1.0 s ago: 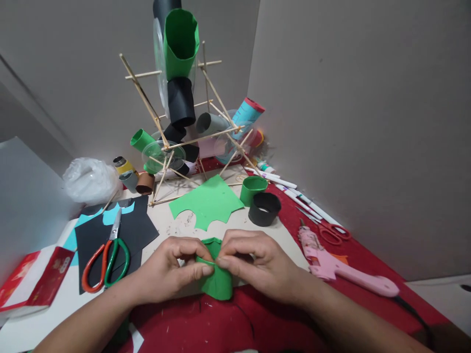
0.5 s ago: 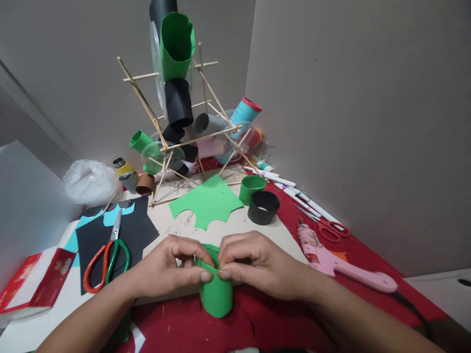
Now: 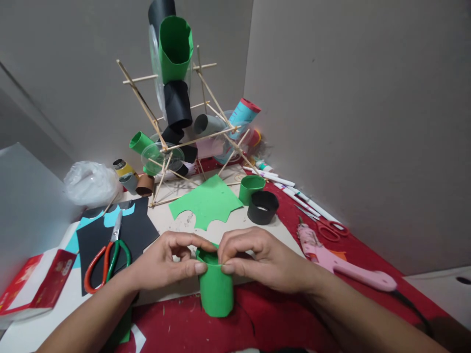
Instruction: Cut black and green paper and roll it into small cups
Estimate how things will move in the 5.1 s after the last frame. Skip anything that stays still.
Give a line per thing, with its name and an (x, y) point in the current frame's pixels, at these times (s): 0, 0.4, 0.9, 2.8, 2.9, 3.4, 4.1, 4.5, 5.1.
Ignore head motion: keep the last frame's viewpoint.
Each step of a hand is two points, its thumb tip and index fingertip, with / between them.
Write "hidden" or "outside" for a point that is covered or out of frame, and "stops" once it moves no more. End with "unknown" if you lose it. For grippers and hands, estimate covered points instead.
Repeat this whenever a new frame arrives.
green paper cup: (216, 284) (213, 286) (214, 284) (206, 291) (200, 299) (208, 288) (210, 281) (212, 290) (231, 305)
left hand: (209, 274)/(214, 260) (204, 272)/(199, 276) (210, 275)/(207, 280) (203, 289)/(202, 281) (194, 289)/(195, 282) (214, 290)/(211, 289) (208, 270)/(207, 275) (209, 263)/(210, 268) (206, 272)/(203, 286)
right hand: (219, 269)/(225, 279) (219, 269)/(218, 269) (217, 274)/(216, 269) (220, 277)/(209, 265) (219, 280)/(213, 273) (219, 280)/(221, 282) (222, 274)/(216, 268) (220, 268)/(225, 274) (223, 258)/(230, 269)

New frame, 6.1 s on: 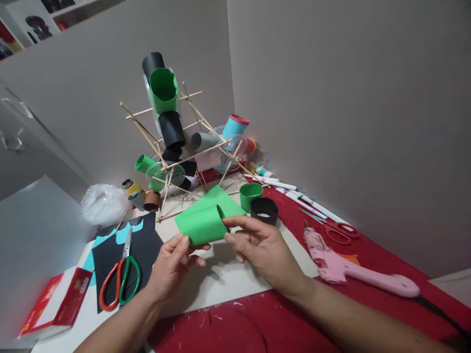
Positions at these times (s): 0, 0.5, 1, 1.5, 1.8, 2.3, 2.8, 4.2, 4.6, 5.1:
green paper cup: (202, 226) (207, 247) (209, 284) (201, 235) (205, 242) (207, 247) (211, 247) (209, 256) (212, 244) (205, 237)
left hand: (193, 238)/(202, 236) (174, 230)/(176, 224) (198, 251)/(202, 262) (184, 228)/(189, 225) (189, 232)/(194, 228) (207, 268)/(213, 268) (207, 267)/(215, 266) (205, 253)/(213, 265) (198, 244)/(202, 241) (194, 243)/(200, 245)
right hand: (224, 232)/(221, 227) (219, 238)/(225, 245) (216, 247)/(216, 256) (229, 224)/(228, 225) (219, 235)/(218, 236) (221, 234)/(232, 250) (219, 234)/(234, 253) (225, 239)/(210, 241) (227, 236)/(226, 249) (217, 229)/(227, 245)

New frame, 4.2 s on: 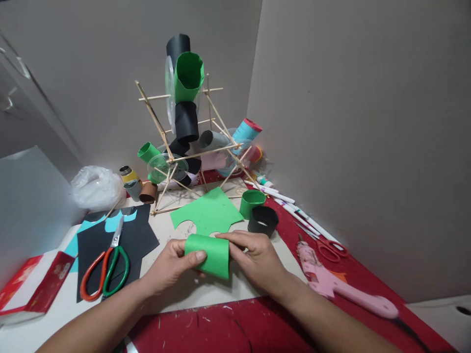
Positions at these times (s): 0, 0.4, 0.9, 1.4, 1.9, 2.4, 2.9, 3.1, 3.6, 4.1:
green paper cup: (208, 256) (212, 244) (206, 237) (205, 236) (311, 200) (284, 214) (285, 218) (285, 218) (288, 213) (257, 264)
left hand: (206, 253)/(210, 266) (199, 243)/(202, 240) (194, 241)/(200, 244) (196, 238)/(201, 237) (201, 245)/(204, 249) (203, 251)/(208, 254) (202, 252)/(209, 254) (202, 252)/(211, 255) (203, 252)/(211, 254) (215, 270)/(218, 236)
right hand: (226, 241)/(210, 241) (228, 238)/(226, 251) (221, 229)/(228, 247) (217, 241)/(221, 252) (318, 201)/(313, 203) (292, 205)/(285, 198) (295, 240)/(286, 233) (300, 213)/(290, 209) (294, 201)/(285, 205) (277, 251)/(283, 262)

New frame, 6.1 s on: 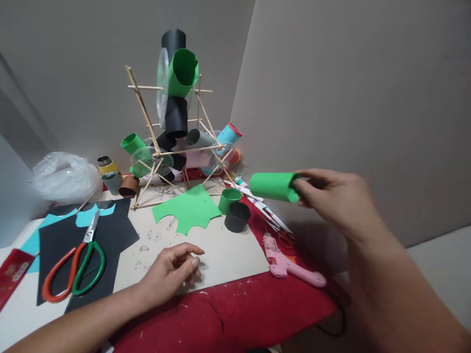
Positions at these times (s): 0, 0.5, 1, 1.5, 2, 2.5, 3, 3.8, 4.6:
green paper cup: (274, 186) (250, 196) (250, 200) stops
orange and green handled scissors: (83, 253) (83, 253) (83, 253) (83, 253) (83, 253) (83, 253) (82, 259) (123, 227) (190, 265)
left hand: (199, 259)/(203, 257) (200, 263)/(204, 270) (191, 254)/(193, 235) (183, 250)/(180, 228) (186, 241)/(186, 229) (111, 202)/(112, 202) (95, 235)/(91, 231) (128, 193)/(131, 189) (78, 250)/(75, 248)
right hand: (295, 184)/(285, 179) (252, 185)/(255, 186) (215, 228)/(211, 222) (183, 246)/(181, 244) (186, 244)/(184, 249) (189, 243)/(187, 250) (184, 264)/(177, 268) (185, 245)/(181, 248) (180, 288)/(183, 290)

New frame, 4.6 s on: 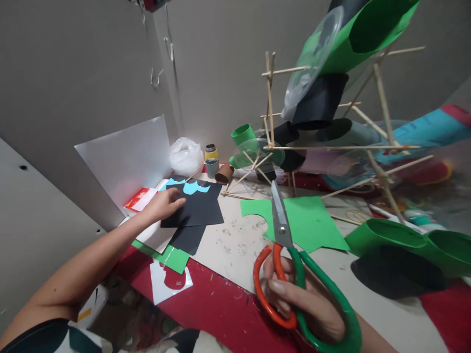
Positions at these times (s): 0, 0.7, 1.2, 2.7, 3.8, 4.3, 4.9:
orange and green handled scissors: (291, 267) (278, 275) (273, 269) (317, 254) (352, 247) (385, 284) outside
black paper sheet with scalloped edge: (193, 206) (193, 206) (193, 206) (188, 204) (253, 228) (228, 197) (255, 191)
left hand: (187, 202)/(185, 200) (197, 263)/(203, 248) (180, 214)/(168, 204) (166, 159)/(163, 157) (228, 211)/(237, 212) (231, 213)/(230, 196) (259, 228)/(257, 201)
right hand: (270, 279)/(269, 284) (259, 289)/(260, 292) (257, 286)/(257, 292) (286, 251)/(272, 255) (298, 238)/(310, 242) (359, 289)/(333, 277) (353, 284)/(349, 270)

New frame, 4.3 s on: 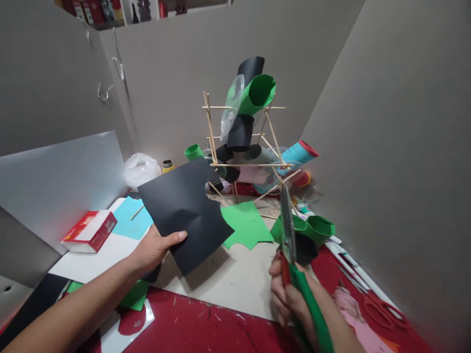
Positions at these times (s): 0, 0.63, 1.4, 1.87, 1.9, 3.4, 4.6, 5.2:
orange and green handled scissors: (292, 267) (343, 291) (282, 276) (247, 267) (243, 263) (271, 258) stops
black paper sheet with scalloped edge: (185, 214) (209, 208) (189, 237) (179, 198) (180, 196) (225, 294) (233, 260) (206, 277)
left hand: (187, 231)/(187, 213) (210, 242)/(208, 215) (178, 229)/(180, 227) (162, 200)/(163, 192) (163, 201)/(164, 192) (198, 301)/(202, 304) (157, 222)/(174, 226) (190, 254)/(193, 244)
right hand: (280, 276)/(266, 270) (275, 274)/(272, 262) (259, 280)/(265, 277) (253, 278)/(248, 264) (250, 275)/(245, 260) (269, 324)/(262, 325) (300, 323)/(288, 321) (288, 274)/(271, 260)

